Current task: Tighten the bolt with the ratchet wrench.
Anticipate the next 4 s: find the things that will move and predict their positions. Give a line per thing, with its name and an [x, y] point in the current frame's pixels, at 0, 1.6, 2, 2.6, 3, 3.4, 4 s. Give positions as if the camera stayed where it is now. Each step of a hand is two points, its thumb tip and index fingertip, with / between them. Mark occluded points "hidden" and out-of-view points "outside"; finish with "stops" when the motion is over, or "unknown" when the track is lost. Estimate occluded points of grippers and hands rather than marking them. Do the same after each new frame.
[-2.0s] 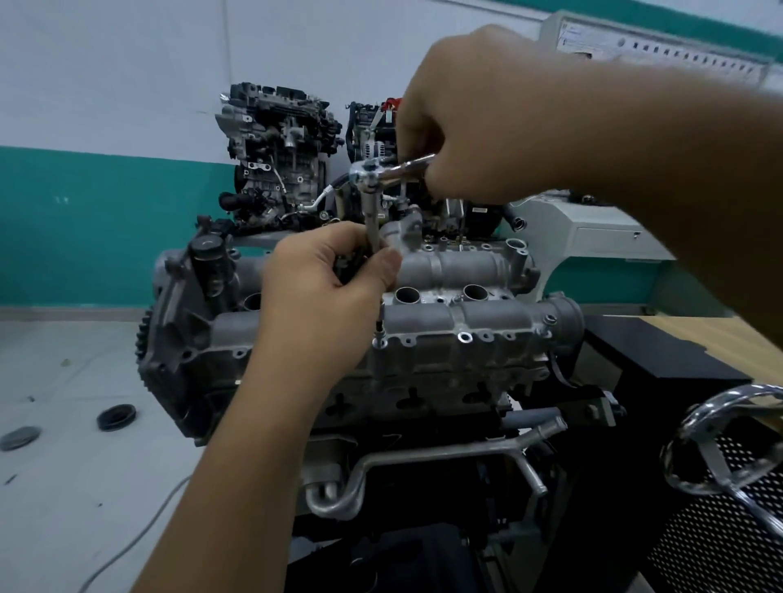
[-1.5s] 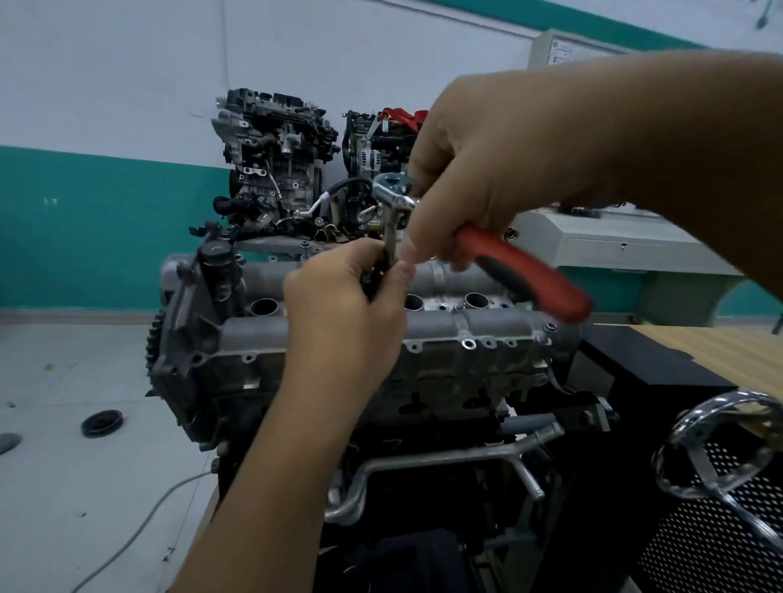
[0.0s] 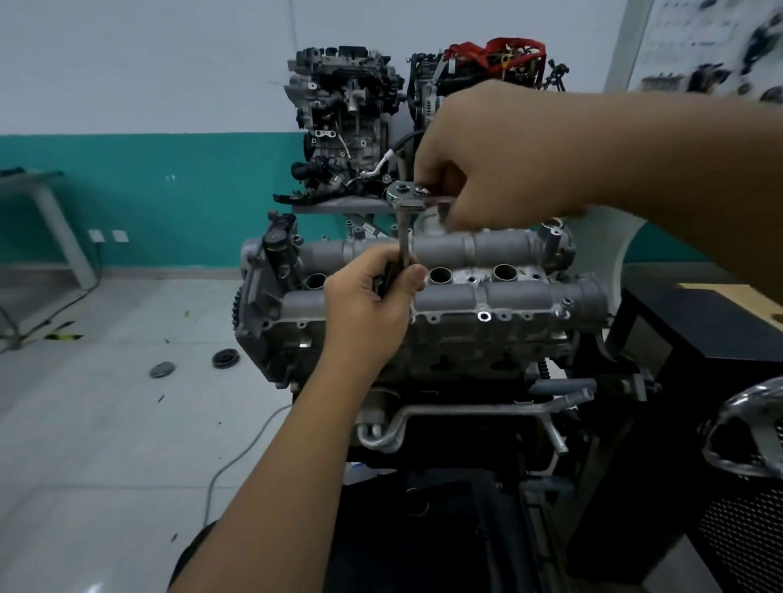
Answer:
red-handled ratchet wrench with extension: [407, 196] hidden [394, 194] [394, 199] [391, 202] [399, 191] [396, 193]
bunch of dark bolts: [385, 280] hidden [380, 265] [381, 268] [381, 270] [386, 268] [389, 308]

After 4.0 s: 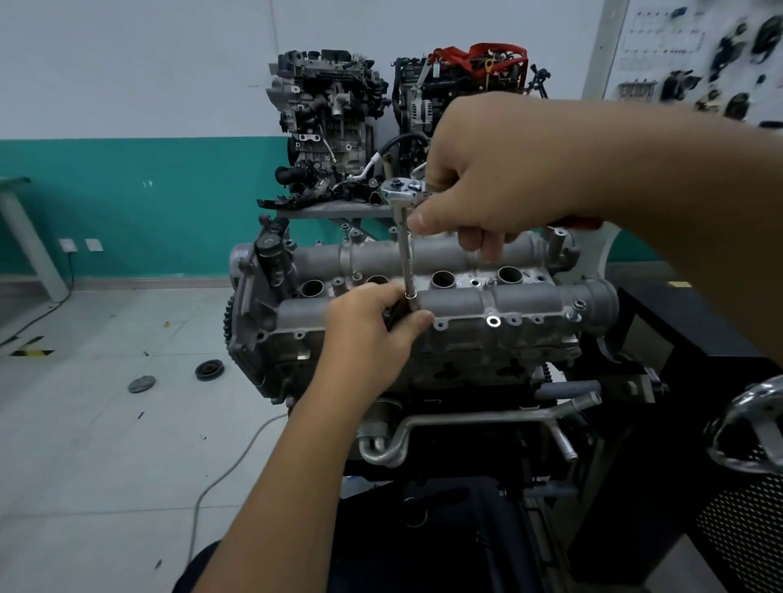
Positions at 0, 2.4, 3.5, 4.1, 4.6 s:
red-handled ratchet wrench with extension: [403, 192] hidden hidden [406, 192] [431, 195]
bunch of dark bolts: [394, 314] hidden hidden [389, 257] [402, 257]

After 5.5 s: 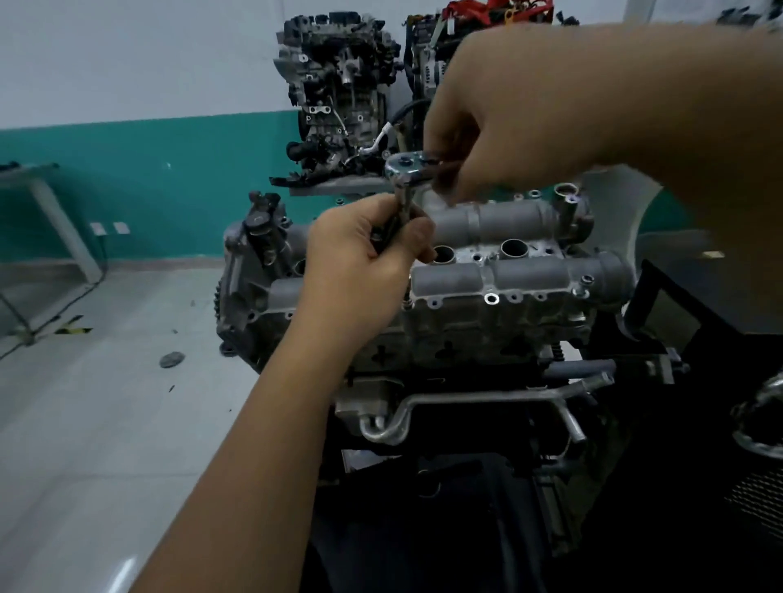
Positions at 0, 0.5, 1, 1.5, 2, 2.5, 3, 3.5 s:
red-handled ratchet wrench with extension: [407, 168] [390, 174] [389, 166] [401, 167] [388, 168] [382, 164] [408, 167] [379, 170]
bunch of dark bolts: [384, 234] [379, 241] [375, 240] [385, 241] [378, 242] [376, 243] [392, 241] [368, 237]
left hand: [418, 222]/[425, 231] [411, 226]/[415, 237] [405, 232]/[405, 246] [420, 228]/[408, 252] [410, 229]/[407, 247] [410, 226]/[395, 259] [422, 234]/[409, 251] [412, 240]/[399, 252]

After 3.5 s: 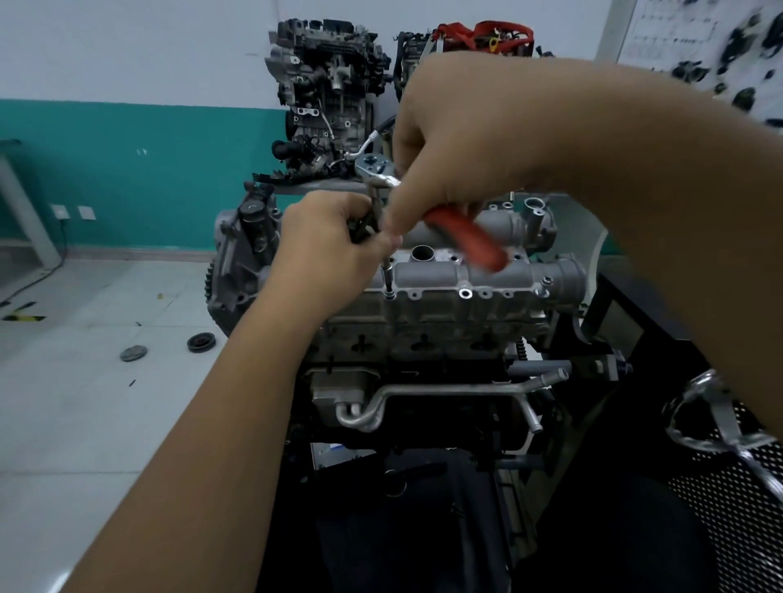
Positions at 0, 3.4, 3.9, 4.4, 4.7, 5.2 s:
red-handled ratchet wrench with extension: [376, 169] [397, 176] [399, 166] [397, 166] [388, 173] [405, 170]
bunch of dark bolts: [360, 229] [369, 270] [370, 272] [374, 264] stops
left hand: [399, 234]/[388, 243] [398, 256]/[406, 255] [396, 254]/[404, 264] [404, 249]/[406, 253] stops

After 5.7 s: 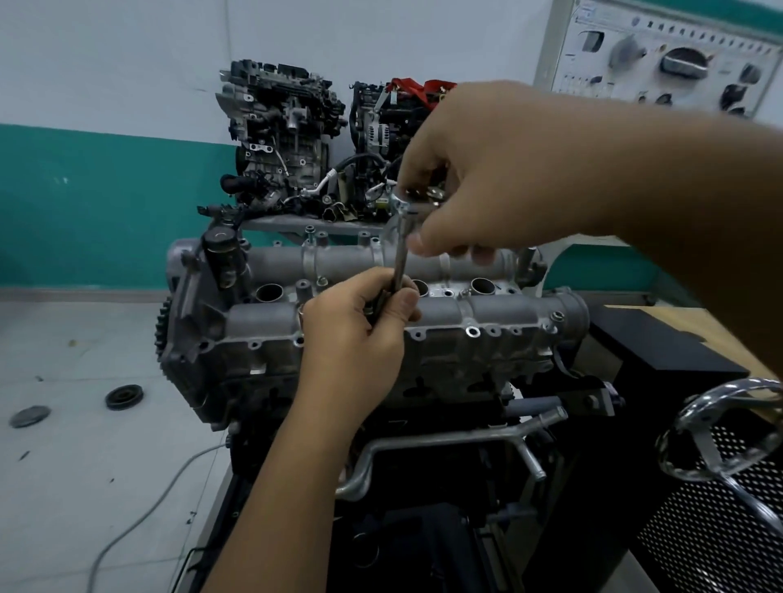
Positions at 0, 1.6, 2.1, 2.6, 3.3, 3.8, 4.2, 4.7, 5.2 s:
red-handled ratchet wrench with extension: [412, 202] [679, 313] [678, 243] [600, 140] [608, 177] [609, 158] [610, 161] [602, 166] [616, 179]
bunch of dark bolts: [377, 307] [516, 370] [578, 337] [534, 260] [544, 282] stops
left hand: [407, 289]/[420, 295] [529, 357]/[519, 365] [583, 343]/[579, 338] [553, 268]/[565, 267] [577, 290]/[574, 278] [562, 280]/[553, 282] [575, 282]/[554, 281] [573, 272]/[574, 287] [573, 271]/[572, 285]
right hand: [407, 250]/[413, 237] [646, 301]/[676, 296] unknown

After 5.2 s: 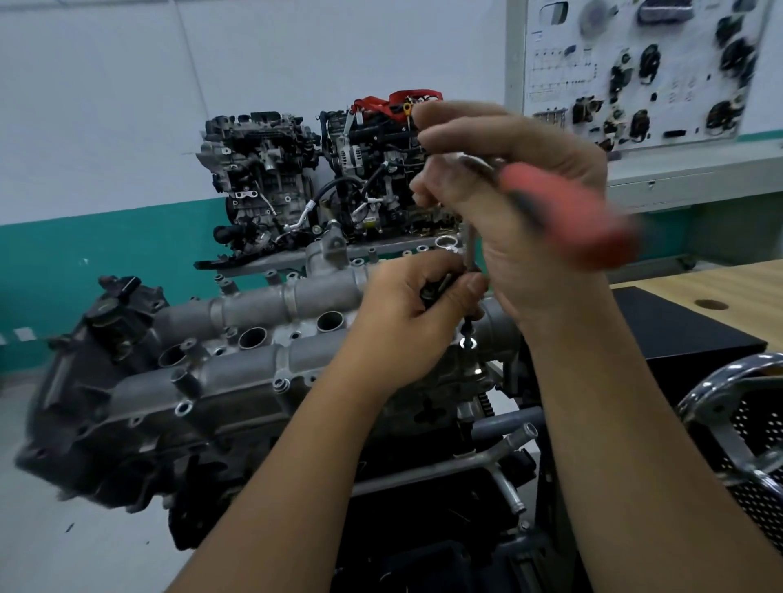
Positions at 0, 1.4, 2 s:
red-handled ratchet wrench with extension: [469, 165] [475, 155] [480, 152]
left hand: [471, 276]/[476, 291] [472, 279]/[463, 304] [470, 283]/[469, 299]
right hand: [427, 173]/[425, 127] [517, 118]/[453, 154] [515, 116]/[456, 148]

